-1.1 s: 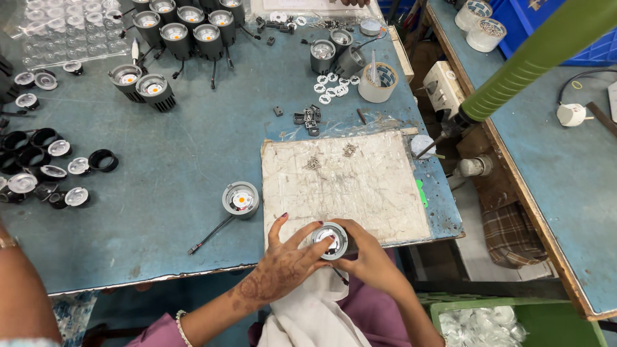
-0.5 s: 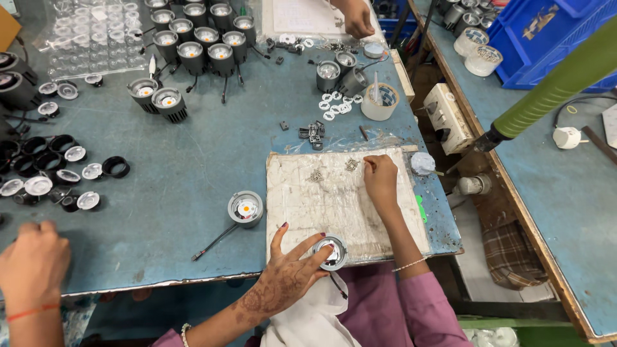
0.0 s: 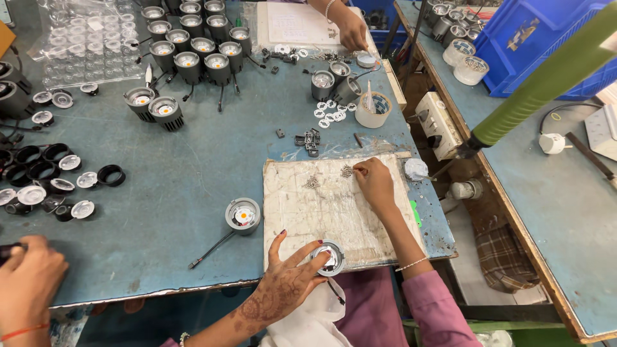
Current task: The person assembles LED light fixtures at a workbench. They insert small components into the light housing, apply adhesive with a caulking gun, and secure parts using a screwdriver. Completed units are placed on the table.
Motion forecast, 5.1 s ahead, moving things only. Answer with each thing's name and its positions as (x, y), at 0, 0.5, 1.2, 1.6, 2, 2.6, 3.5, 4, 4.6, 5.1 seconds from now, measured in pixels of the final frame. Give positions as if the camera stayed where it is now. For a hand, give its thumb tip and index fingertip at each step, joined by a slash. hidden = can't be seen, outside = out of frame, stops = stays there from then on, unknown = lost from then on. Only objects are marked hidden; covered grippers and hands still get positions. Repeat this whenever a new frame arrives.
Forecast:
green electric screwdriver: (540, 85) (540, 85) (530, 82) (527, 95) (509, 92) (512, 70) (548, 83) (538, 80) (524, 87) (468, 168)
tiny metal screw: hidden (365, 188) (415, 183) (426, 181) (395, 186) (399, 174) (416, 186) (414, 181) hidden hidden
right hand: (356, 172)/(356, 168) (366, 190)/(367, 184) (416, 184)/(418, 181) (427, 184)/(431, 183) (400, 189)/(397, 185) (402, 173)/(401, 169) (415, 191)/(419, 189) (414, 184)/(418, 180) (593, 83)/(519, 81) (567, 200)/(424, 192)

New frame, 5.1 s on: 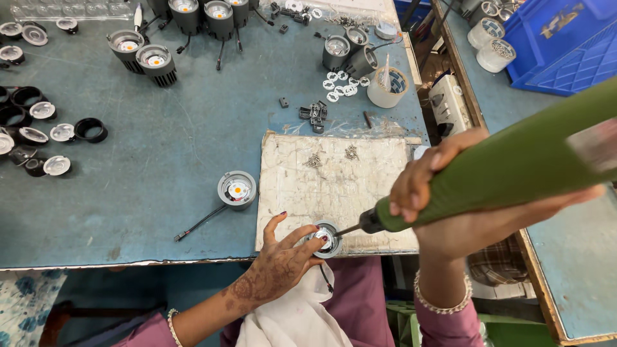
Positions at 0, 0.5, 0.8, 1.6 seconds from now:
green electric screwdriver: (511, 166) (474, 160) (456, 152) (470, 137)
right hand: (605, 211)/(443, 185) (532, 201)/(408, 169) (514, 191)/(395, 167) (530, 174)/(410, 157)

